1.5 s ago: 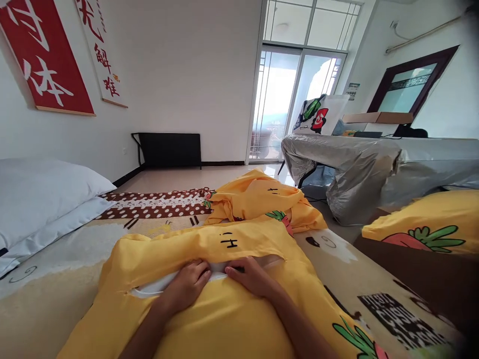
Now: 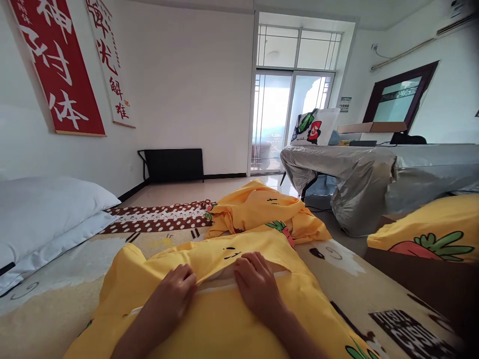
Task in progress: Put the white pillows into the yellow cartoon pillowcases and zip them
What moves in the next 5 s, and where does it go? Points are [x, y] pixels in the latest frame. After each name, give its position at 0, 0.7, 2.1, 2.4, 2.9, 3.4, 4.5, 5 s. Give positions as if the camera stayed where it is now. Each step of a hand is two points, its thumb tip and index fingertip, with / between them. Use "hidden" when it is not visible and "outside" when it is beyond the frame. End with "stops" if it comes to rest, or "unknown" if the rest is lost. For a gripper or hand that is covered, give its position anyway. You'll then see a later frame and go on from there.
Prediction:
left hand: [193, 283]/[196, 295] [193, 278]/[181, 296] [197, 279]/[188, 300] [197, 280]/[188, 301] [184, 285]/[177, 303] [140, 305]/[135, 313] [129, 297]/[122, 311] [132, 294]/[124, 312]
right hand: [239, 269]/[231, 266] [238, 267]/[241, 280] stops

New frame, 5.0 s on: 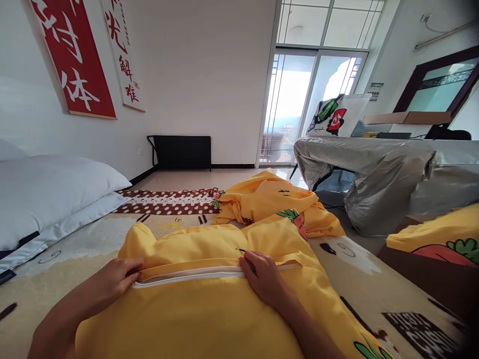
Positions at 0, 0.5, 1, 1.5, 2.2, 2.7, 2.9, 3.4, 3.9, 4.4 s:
pillow in yellow cartoon pillowcase: [220, 297] [220, 297] [222, 292] [180, 308] [190, 315] [200, 310] stops
left hand: [143, 271]/[136, 287] [145, 269]/[140, 285] [147, 265]/[140, 277] [135, 263]/[125, 279] [130, 268]/[124, 281] [137, 268]/[130, 277] [137, 265]/[132, 275] [136, 263]/[130, 273] [135, 266]/[131, 273] [137, 268]/[134, 272]
right hand: [241, 257]/[250, 271] [242, 257]/[249, 271] [241, 255]/[243, 268] [188, 285]/[177, 279] [139, 278]/[135, 282] [146, 277]/[134, 276] [145, 276]/[134, 276] [144, 280]/[136, 267] [143, 283]/[136, 273] [143, 277]/[138, 278]

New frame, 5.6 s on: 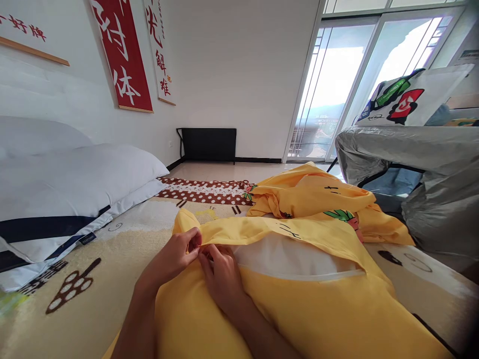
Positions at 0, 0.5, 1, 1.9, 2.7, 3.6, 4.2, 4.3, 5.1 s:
left hand: [200, 248]/[198, 251] [202, 250]/[199, 252] [194, 254]/[198, 252] [191, 251]/[189, 259] [201, 251]/[205, 246] [211, 235]/[207, 246] [202, 233]/[194, 248] [201, 233]/[192, 248] [198, 234]/[190, 247]
right hand: [202, 255]/[198, 258] [201, 259]/[195, 259] [204, 255]/[198, 260] [210, 256]/[208, 261] [210, 252]/[205, 258] [211, 251]/[208, 263] [224, 255]/[219, 267] [227, 254]/[223, 266] [273, 251]/[270, 262]

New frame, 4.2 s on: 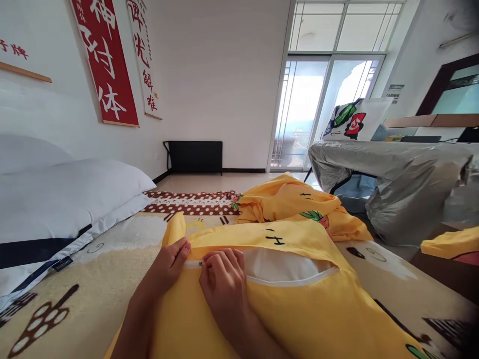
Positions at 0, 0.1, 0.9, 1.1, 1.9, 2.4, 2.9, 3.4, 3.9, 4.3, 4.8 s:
pillow in yellow cartoon pillowcase: [251, 296] [251, 296] [247, 290] [249, 288] [253, 281] [266, 279] [276, 288] [269, 285] [261, 286] [257, 287] [257, 288]
left hand: [191, 244]/[183, 259] [189, 244]/[182, 259] [187, 244]/[179, 259] [188, 245]/[180, 259] [188, 243]/[181, 258] [192, 249]/[187, 258] [297, 248]/[293, 246] [299, 247]/[300, 259] [306, 254]/[298, 263] [312, 260]/[302, 275] [313, 261]/[303, 276]
right hand: [211, 261]/[206, 273] [214, 260]/[210, 271] [254, 254]/[252, 264] [264, 252]/[262, 261] [290, 252]/[288, 258] [315, 254]/[310, 261] [316, 255]/[318, 265] [325, 264]/[326, 273] [339, 268]/[341, 277] [344, 268]/[348, 275] [349, 269]/[354, 276]

